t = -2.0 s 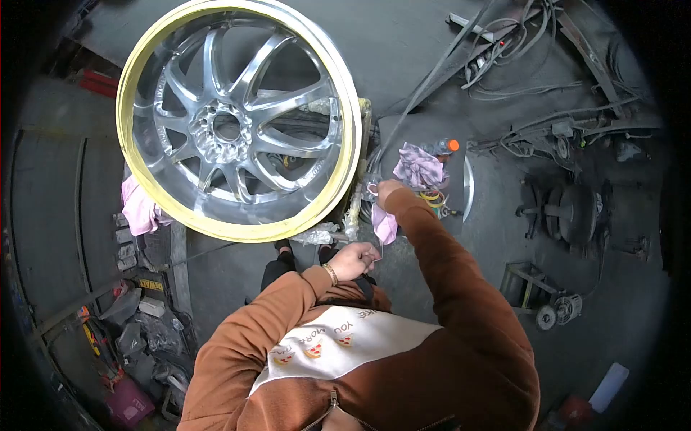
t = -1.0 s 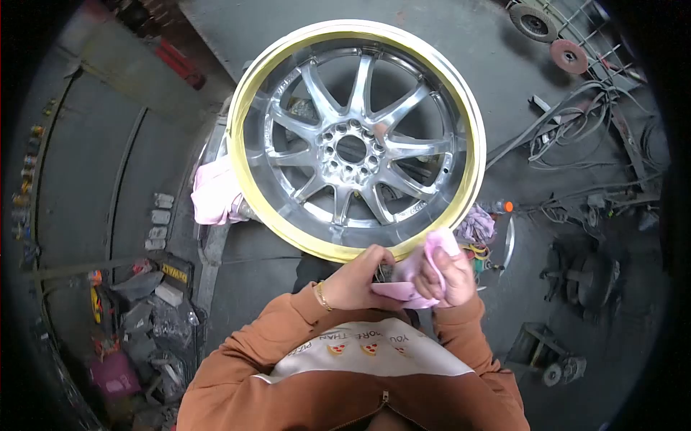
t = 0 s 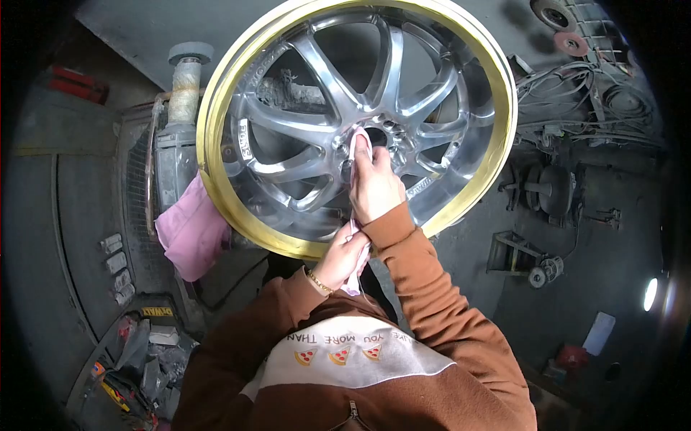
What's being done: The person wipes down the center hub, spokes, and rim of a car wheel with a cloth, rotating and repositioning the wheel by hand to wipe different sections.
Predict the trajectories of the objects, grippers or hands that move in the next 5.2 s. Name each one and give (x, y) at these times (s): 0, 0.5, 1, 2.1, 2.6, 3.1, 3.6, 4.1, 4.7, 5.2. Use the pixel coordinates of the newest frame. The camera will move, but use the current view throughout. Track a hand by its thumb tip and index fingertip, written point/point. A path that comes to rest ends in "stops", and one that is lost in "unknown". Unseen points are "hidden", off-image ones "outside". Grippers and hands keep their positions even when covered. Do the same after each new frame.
small pink cloth: (353, 205) (357, 211) (344, 201) (355, 165) (351, 167) (349, 162) (351, 162) (352, 168) (357, 166) (360, 172)
left hand: (369, 230)/(373, 233) (378, 227)/(378, 235) (367, 238)/(371, 243) (383, 239)/(384, 247) (381, 240)/(380, 252) (377, 237)/(378, 246) (377, 237)/(380, 244) (377, 243)/(382, 250) (387, 240)/(385, 253) (394, 239)/(393, 251)
right hand: (360, 166)/(362, 140) (362, 173)/(352, 148) (346, 179)/(337, 159) (365, 187)/(354, 167) (359, 189)/(352, 170) (359, 187)/(351, 167) (363, 187)/(351, 164) (363, 193)/(353, 170) (373, 190)/(359, 169) (377, 192)/(357, 174)

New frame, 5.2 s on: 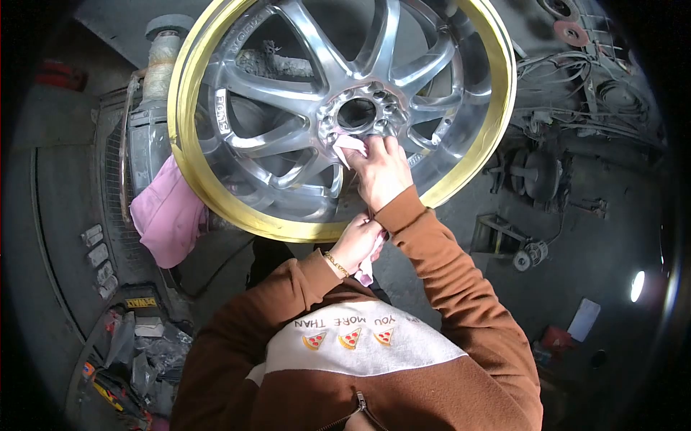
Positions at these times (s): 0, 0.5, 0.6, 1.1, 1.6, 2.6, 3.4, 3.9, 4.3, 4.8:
small pink cloth: (347, 145) (365, 145) (349, 143) (345, 144) (339, 142) (318, 126) (341, 105) (355, 98) (355, 99) (349, 100)
left hand: (383, 217)/(382, 231) (385, 223)/(387, 229) (382, 221)/(384, 227) (377, 224)/(380, 231) (370, 221)/(374, 228) (344, 220)/(355, 219) (352, 197)/(366, 205) stops
right hand: (365, 166)/(344, 148) (374, 169)/(358, 147) (364, 165)/(347, 146) (357, 166)/(343, 146) (353, 168)/(341, 148) (321, 159)/(320, 134) (340, 139)/(338, 114) (349, 126)/(357, 103) (351, 129)/(358, 108) (346, 129)/(350, 108)

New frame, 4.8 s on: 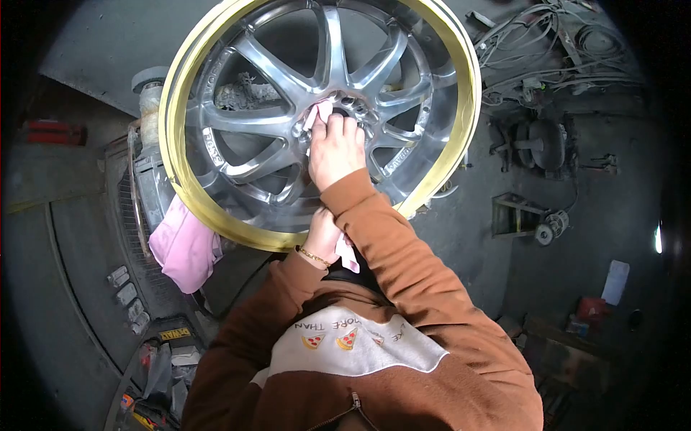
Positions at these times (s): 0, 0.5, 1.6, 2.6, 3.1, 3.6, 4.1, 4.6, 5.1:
small pink cloth: (320, 112) (320, 112) (331, 108) (347, 116) (372, 190) (409, 253) (442, 238) (389, 174) (383, 130)
left hand: (345, 201)/(358, 202) (340, 200)/(357, 200) (343, 194)/(359, 196) (353, 204)/(368, 205) (370, 231)/(365, 221) (410, 243)/(410, 204) (441, 251)/(442, 237) (373, 149)/(365, 138) (376, 135)/(361, 111)
right hand: (321, 140)/(322, 120) (321, 141)/(322, 120) (332, 134)/(334, 113) (348, 143)/(352, 122) (381, 149)/(372, 146) (420, 229)/(411, 235) (447, 211)/(435, 219) (389, 171)/(374, 161) (392, 145)/(376, 133)

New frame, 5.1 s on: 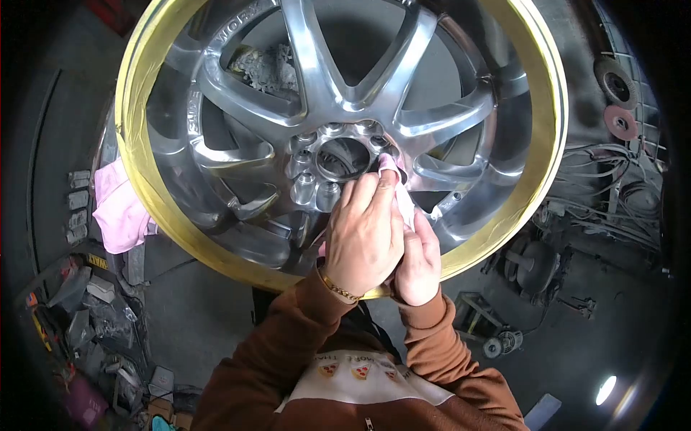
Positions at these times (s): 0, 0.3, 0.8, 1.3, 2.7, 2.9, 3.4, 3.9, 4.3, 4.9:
small pink cloth: (403, 201) (394, 205) (401, 201) (401, 200) (392, 198) (397, 200) (391, 199) stops
left hand: (392, 204)/(391, 165) (380, 213)/(382, 182) (389, 209)/(390, 168) (387, 205)/(389, 178) (378, 197)/(383, 169) (391, 179)/(388, 164) (375, 171)/(371, 162) (376, 163)/(373, 162) (381, 158)/(374, 155) (376, 161)/(374, 153)
right hand: (403, 225)/(392, 199) (394, 232)/(383, 202) (400, 223)/(387, 199) (403, 220)/(387, 197) (394, 215)/(378, 206) (396, 213)/(377, 204) (388, 215)/(377, 209) (393, 217)/(385, 211) (392, 216)/(385, 216) (396, 213)/(387, 210)

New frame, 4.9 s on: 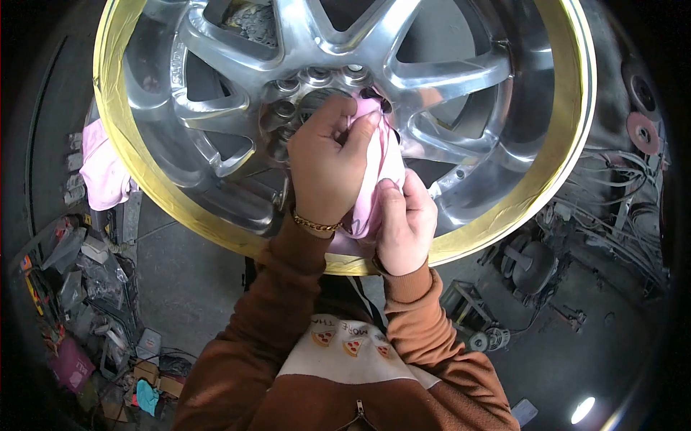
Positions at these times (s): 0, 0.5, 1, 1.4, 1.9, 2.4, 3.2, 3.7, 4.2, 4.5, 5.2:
small pink cloth: (379, 169) (380, 169) (378, 171) (350, 194) (375, 182) (375, 189) (329, 200) (336, 278) (327, 234) (315, 238) (331, 240)
left hand: (367, 119)/(366, 110) (369, 118)/(365, 121) (367, 117)/(360, 116) (341, 154)/(337, 132) (358, 164)/(373, 132) (356, 172)/(376, 135) (323, 167)/(325, 141) (329, 276)/(328, 264) (361, 199)/(360, 166) (360, 160)/(394, 135) (367, 167)/(382, 147)
right hand: (385, 182)/(375, 177) (384, 181)/(373, 173) (381, 180)/(372, 175) (361, 197)/(349, 195) (374, 185)/(356, 173) (374, 189)/(357, 172) (325, 213)/(317, 202) (351, 269)/(335, 261) (342, 217)/(316, 208) (337, 200)/(316, 183) (335, 217)/(320, 195)

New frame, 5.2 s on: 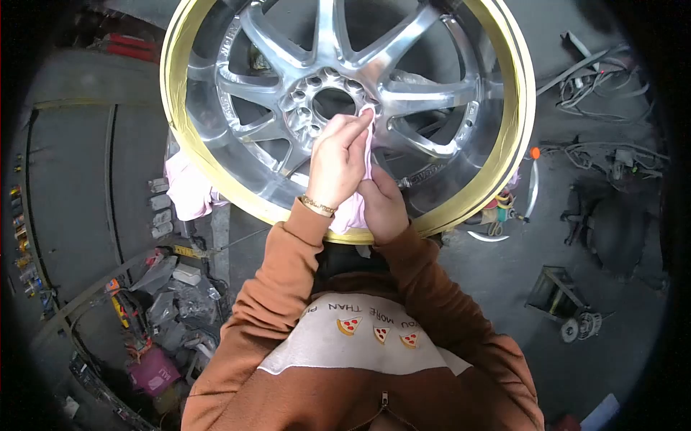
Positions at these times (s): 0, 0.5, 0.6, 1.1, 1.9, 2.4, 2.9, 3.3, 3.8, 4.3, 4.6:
small pink cloth: (356, 199) (355, 202) (352, 207) (347, 208) (371, 210) (361, 222) (339, 218) (339, 231) (345, 229) (349, 232) (331, 244)
left hand: (365, 134)/(371, 116) (360, 134)/(369, 116) (359, 135)/(367, 117) (365, 125)/(376, 112) (364, 145)/(366, 118) (364, 151)/(369, 122) (339, 148)/(340, 119) (352, 164)/(358, 138) (353, 161)/(358, 134) (356, 161)/(358, 133) (333, 180)/(344, 152)
right hand: (359, 182)/(345, 168) (362, 184)/(349, 165) (361, 185)/(348, 166) (365, 175)/(352, 157) (373, 188)/(363, 177) (372, 196)/(361, 180) (345, 192)/(339, 182) (350, 205)/(340, 190) (353, 204)/(345, 188) (358, 204)/(348, 188) (340, 227)/(337, 210)

